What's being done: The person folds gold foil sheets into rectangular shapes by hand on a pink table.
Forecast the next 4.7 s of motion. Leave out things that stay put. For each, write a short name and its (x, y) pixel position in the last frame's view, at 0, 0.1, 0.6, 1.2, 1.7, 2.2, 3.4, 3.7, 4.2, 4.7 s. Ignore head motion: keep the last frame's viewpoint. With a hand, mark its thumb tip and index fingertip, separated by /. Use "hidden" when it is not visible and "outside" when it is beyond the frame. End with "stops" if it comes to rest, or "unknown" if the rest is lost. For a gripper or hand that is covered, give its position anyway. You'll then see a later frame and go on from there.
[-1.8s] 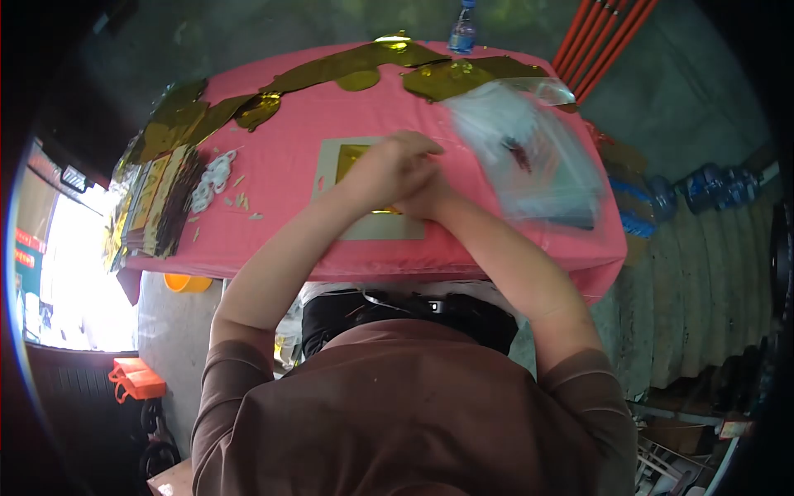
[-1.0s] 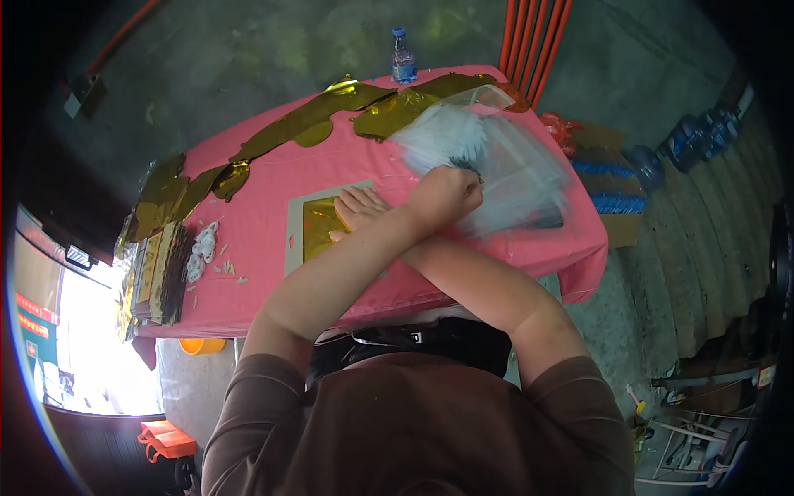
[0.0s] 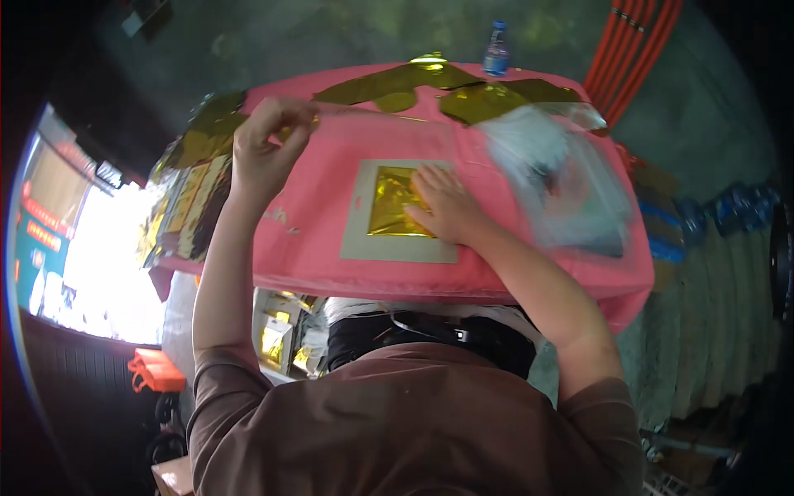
clear plastic bag with printed warning: (378, 134) (305, 146) (287, 203) (304, 194) (302, 194) (290, 207) (289, 211) (294, 209) (305, 201) (305, 205)
left hand: (305, 127)/(309, 120) (274, 172)/(276, 164) (284, 243)/(291, 211) (360, 169)/(358, 154) (363, 171)/(352, 180) (339, 185)/(323, 172) (338, 185)/(332, 189) (343, 184)/(340, 188) (362, 181)/(354, 183) (364, 188)/(356, 187)

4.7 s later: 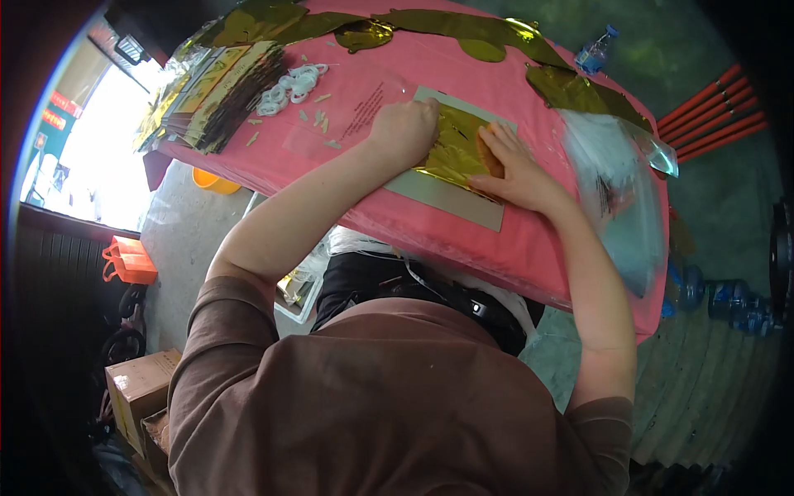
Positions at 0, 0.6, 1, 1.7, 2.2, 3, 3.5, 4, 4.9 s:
folded gold foil sheet: (459, 149) (459, 150) (463, 145) (467, 148) (465, 150) (453, 142) (401, 110) (433, 125) (432, 122)
grey cardboard backing card: (453, 159) (450, 156) (452, 149) (455, 150) (453, 152) (433, 133) (397, 114) (429, 128) (430, 122)
clear plastic bag with printed warning: (355, 119) (375, 122) (381, 119) (386, 118) (388, 122) (396, 124) (391, 119) (426, 130) (434, 133)
left hand: (430, 123)/(420, 119) (435, 126)/(433, 116) (441, 131)/(438, 118) (452, 120)/(441, 118) (452, 123)/(442, 120) (442, 135)/(444, 118) (452, 118)/(441, 115) (459, 155)/(460, 148) (434, 219)/(445, 198)
right hand: (474, 176)/(484, 127) (489, 206)/(498, 140) (477, 205)/(493, 138) (474, 199)/(488, 137) (480, 192)/(500, 138) (464, 192)/(485, 132) (428, 177)/(450, 115) (495, 146)/(496, 128) (458, 177)/(469, 175)

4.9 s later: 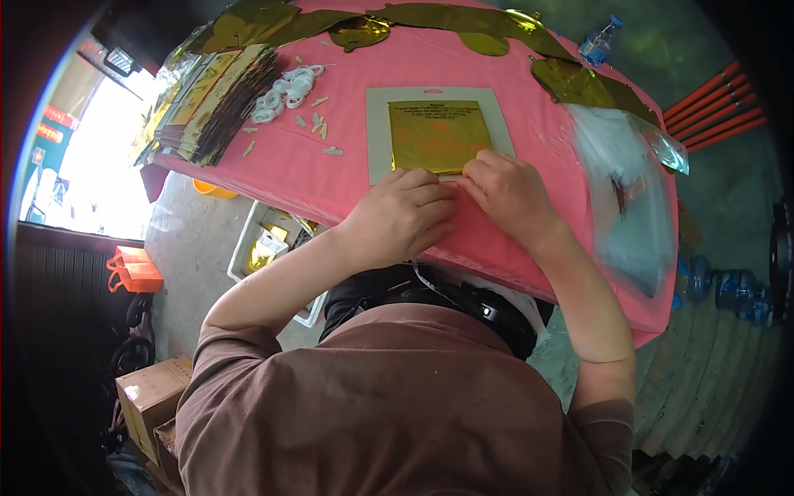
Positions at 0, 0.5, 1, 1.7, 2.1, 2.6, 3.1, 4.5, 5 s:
folded gold foil sheet: (440, 136) (437, 128) (456, 125) (459, 125) (457, 127) (459, 130) (458, 128) (460, 134) (463, 137)
grey cardboard backing card: (439, 136) (436, 126) (457, 124) (461, 127) (459, 129) stops
clear plastic bag with printed warning: (439, 136) (436, 126) (457, 124) (461, 127) (459, 129) stops
left hand: (443, 228)/(453, 206) (441, 226)/(453, 204) (457, 176)/(464, 160) (493, 171)/(491, 165) (493, 163)/(490, 158) (495, 164)/(496, 153) (494, 174)/(488, 163) (441, 156)/(454, 133) (442, 156)/(454, 133)
right hand: (466, 182)/(477, 180) (459, 172)/(471, 176) (593, 189)/(597, 193) (628, 172)/(631, 173) (635, 234)/(639, 236) (540, 215)/(549, 219) (523, 180)/(532, 182) (463, 195)/(468, 187) (453, 190)/(454, 185)

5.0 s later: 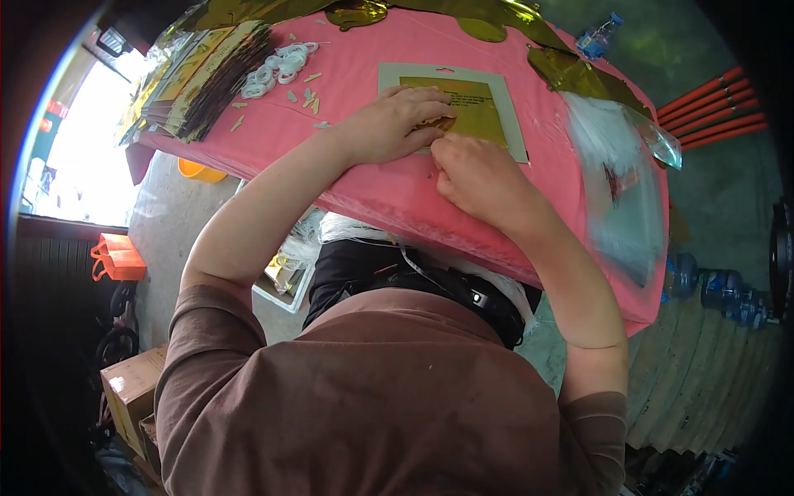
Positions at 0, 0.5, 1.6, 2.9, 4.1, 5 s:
folded gold foil sheet: (459, 115) (457, 114) (434, 148) (424, 143) (431, 147) (421, 145)
grey cardboard backing card: (453, 113) (453, 112) (433, 147) (423, 140) (431, 145) (419, 142)
clear plastic bag with printed warning: (453, 113) (453, 112) (433, 147) (423, 140) (431, 145) (419, 142)
left hand: (436, 134)/(450, 112) (434, 135)/(449, 112) (388, 202)/(399, 188) (386, 201)/(387, 193) (391, 188)/(394, 183) (351, 175)/(335, 164)
right hand: (447, 168)/(449, 163) (507, 194)/(516, 187) (535, 241)/(527, 206) (416, 194)/(419, 200) (513, 215)/(510, 199) (505, 186)/(520, 193)

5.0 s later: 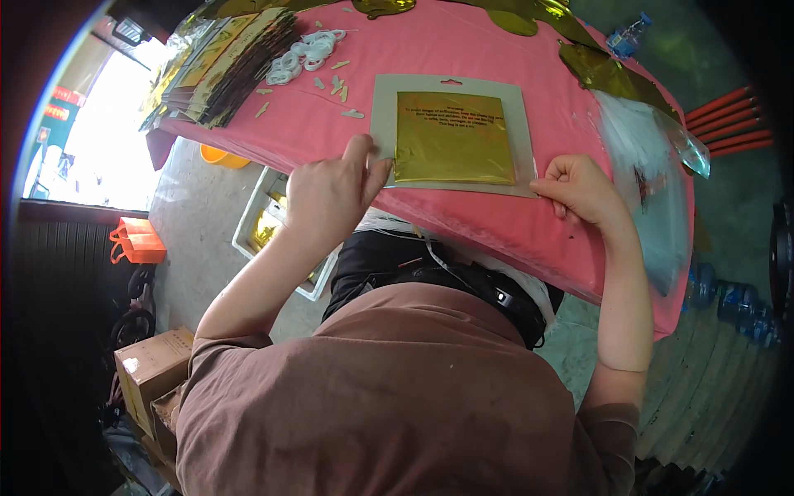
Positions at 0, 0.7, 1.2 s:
folded gold foil sheet: (453, 138) (489, 90) (492, 85)
grey cardboard backing card: (452, 134) (494, 78) (497, 71)
clear plastic bag with printed warning: (452, 134) (494, 78) (497, 71)
left hand: (380, 165)/(364, 153) (401, 84)/(401, 57) (411, 81)/(418, 77)
right hand: (537, 184)/(552, 192) (555, 139)/(568, 145) (549, 142)/(544, 130)

